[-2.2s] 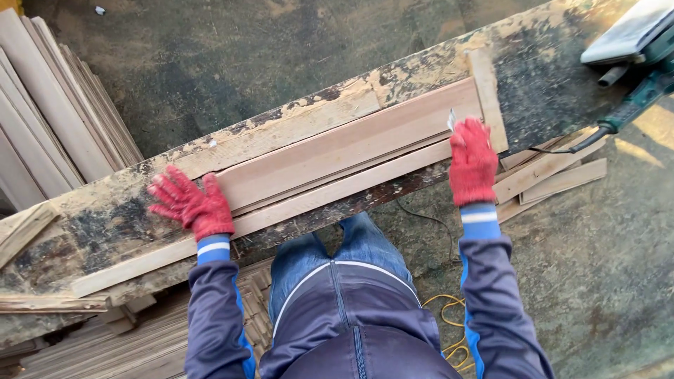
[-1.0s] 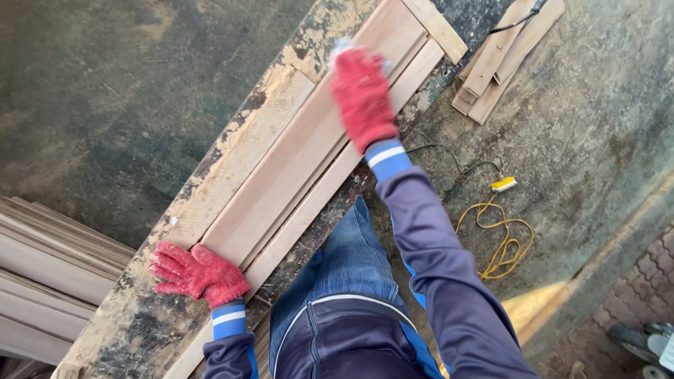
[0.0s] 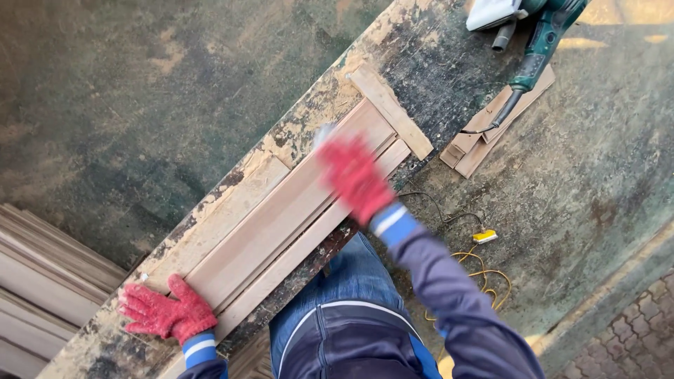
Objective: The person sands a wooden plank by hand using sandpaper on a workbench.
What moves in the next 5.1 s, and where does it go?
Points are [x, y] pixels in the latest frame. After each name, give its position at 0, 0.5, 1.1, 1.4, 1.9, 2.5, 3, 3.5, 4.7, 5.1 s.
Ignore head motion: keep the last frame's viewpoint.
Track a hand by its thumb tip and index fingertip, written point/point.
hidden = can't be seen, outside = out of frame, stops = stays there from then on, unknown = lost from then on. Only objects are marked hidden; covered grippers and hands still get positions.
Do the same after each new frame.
folded grey-white sandpaper: [329, 138] [322, 131] [362, 142] [321, 162] [326, 153] [361, 123] [334, 160] [287, 202] [396, 128] [274, 242]
left hand: [176, 273]/[126, 286] [174, 279]/[125, 292] [168, 284]/[120, 295] [167, 287]/[120, 298] [165, 290]/[116, 303] [163, 289]/[115, 302] [162, 289]/[117, 300] [162, 289]/[119, 299] [223, 312]/[213, 305] [230, 302]/[228, 302]
right hand: [321, 181]/[312, 157] [304, 196]/[301, 156] [325, 194]/[338, 156] [314, 208]/[308, 180] [322, 195]/[313, 172] [328, 168]/[328, 141] [321, 196]/[319, 173] [334, 177]/[333, 157] [365, 161]/[380, 133] [281, 270]/[265, 251]

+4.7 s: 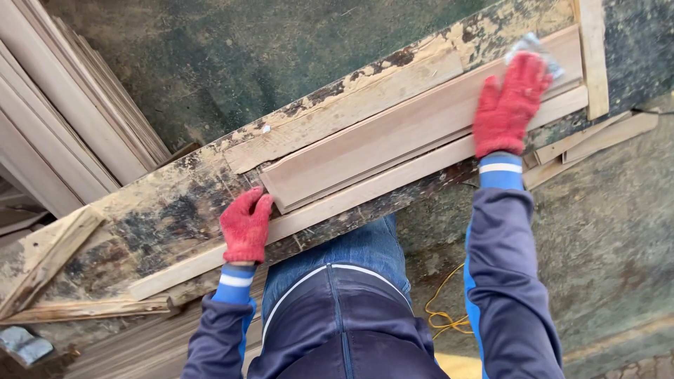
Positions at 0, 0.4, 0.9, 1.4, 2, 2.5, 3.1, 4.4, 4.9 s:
folded grey-white sandpaper: [532, 56] [348, 142] [255, 190] [234, 210] [337, 145] [323, 123] [301, 128] [343, 155] [217, 219]
left hand: [268, 198]/[258, 190] [276, 193]/[274, 191] [243, 206]/[241, 207] [218, 218]/[212, 220] [210, 222]/[204, 224] [205, 223]/[199, 225] [205, 221]/[200, 223] [180, 239]/[181, 238] [186, 241]/[186, 242]
right hand: [474, 88]/[507, 59] [340, 178]/[340, 145] [275, 208]/[263, 182] [237, 243]/[228, 216] [326, 176]/[326, 157] [309, 155]/[306, 139] [283, 170]/[274, 152] [357, 184]/[332, 173] [251, 232]/[223, 226]

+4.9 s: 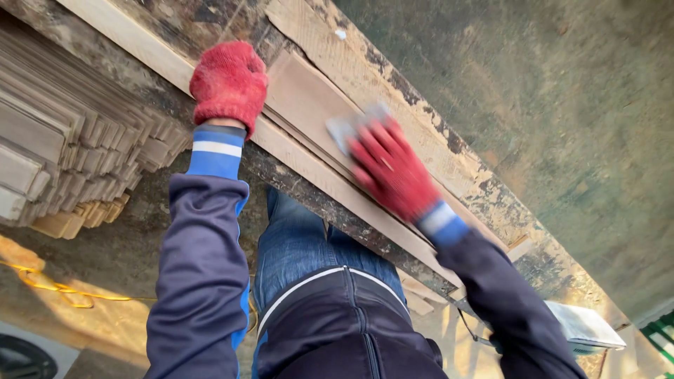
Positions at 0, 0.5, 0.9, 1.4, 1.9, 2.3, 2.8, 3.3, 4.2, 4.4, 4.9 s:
folded grey-white sandpaper: [356, 127] [293, 75] [420, 208] [394, 193] [404, 177] [421, 207] [318, 143] [292, 118] [362, 139] [282, 69] [314, 108]
right hand: [357, 169]/[353, 138] [302, 133]/[294, 101] [402, 235]/[397, 211] [387, 161]/[382, 127] [404, 203]/[391, 181] [416, 224]/[407, 203] [339, 166]/[319, 140] [321, 148]/[296, 118] [373, 158]/[358, 136] [306, 100]/[285, 69] [332, 132]/[320, 107]

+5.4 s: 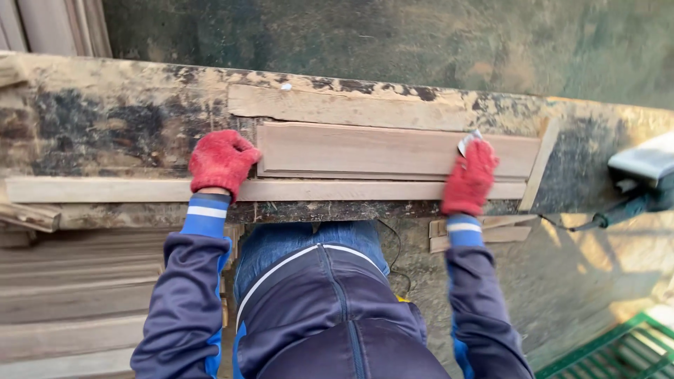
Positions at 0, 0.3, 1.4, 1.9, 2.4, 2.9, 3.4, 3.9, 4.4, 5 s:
wide pale wooden plank: [398, 154] [398, 154] [435, 173] [412, 171] [413, 179] [415, 179] [416, 180] [412, 178] [408, 181] [411, 176]
folded grey-white sandpaper: [470, 143] [303, 137] [348, 170] [460, 192] [419, 176] [482, 156] [502, 156] [497, 166] [478, 174] [467, 186]
left hand: [257, 153]/[249, 153] [269, 147]/[261, 146] [316, 146]/[300, 138] [294, 127]/[285, 139] [348, 180]/[343, 144] [370, 179]/[363, 140] [372, 178]/[366, 141] [370, 177]/[363, 140] stops
right hand: [450, 158]/[457, 141] [290, 165]/[292, 134] [347, 188]/[357, 165] [446, 203]/[455, 189] [398, 200]/[409, 184] [475, 169]/[489, 167] [487, 172]/[509, 158] [477, 181]/[493, 167] [472, 186]/[481, 177] [479, 193]/[482, 181]

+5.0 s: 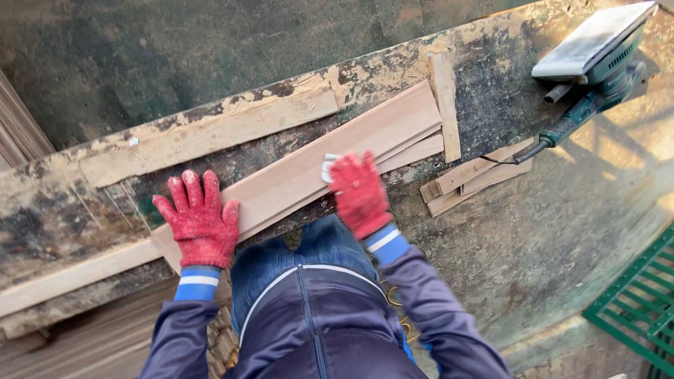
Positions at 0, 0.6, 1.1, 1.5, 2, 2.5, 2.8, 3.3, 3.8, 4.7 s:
wide pale wooden plank: [302, 173] [300, 173] [299, 174] [300, 176] [297, 176] [297, 175] [292, 178] [272, 178] [249, 202] [248, 225]
folded grey-white sandpaper: [334, 167] [338, 119] [361, 104] [258, 189] [328, 157] [344, 146] [363, 113] [355, 118] [330, 140] [249, 231]
left hand: [235, 203]/[206, 174] [234, 205]/[205, 176] [234, 203]/[207, 173] [234, 204]/[207, 174] [232, 203]/[205, 174] [230, 204]/[203, 175] [229, 206]/[200, 177] [218, 204]/[188, 176] [184, 228]/[143, 212] [145, 281]/[143, 276]
right hand: [352, 168]/[351, 154] [344, 135]/[337, 125] [363, 130]/[358, 115] [292, 189]/[285, 168] [335, 167]/[342, 142] [359, 154]/[365, 130] [356, 139]/[365, 113] [341, 149]/[344, 128] [338, 161]/[327, 143] [266, 247]/[240, 237]

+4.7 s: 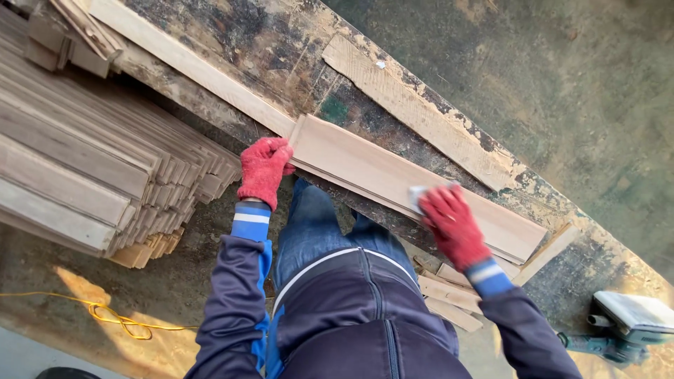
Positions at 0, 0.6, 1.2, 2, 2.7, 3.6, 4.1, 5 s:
wide pale wooden plank: [413, 189] [426, 177] [435, 190] [484, 233] [460, 226] [460, 222] [459, 207] [441, 190]
folded grey-white sandpaper: [422, 197] [362, 141] [395, 167] [513, 217] [555, 249] [573, 212] [558, 217] [328, 180]
left hand: [291, 149]/[290, 144] [299, 149]/[299, 144] [328, 151]/[331, 147] [361, 211]/[365, 194] [353, 213]/[356, 197] [372, 223]/[367, 193] [372, 194]/[363, 156] [313, 147]/[313, 126]
right hand: [418, 218]/[414, 194] [365, 164]/[369, 137] [392, 192]/[403, 165] [467, 228]/[506, 213] [523, 255]/[551, 248] [557, 224]/[574, 213] [539, 231]/[553, 218] [335, 210]/[323, 177]

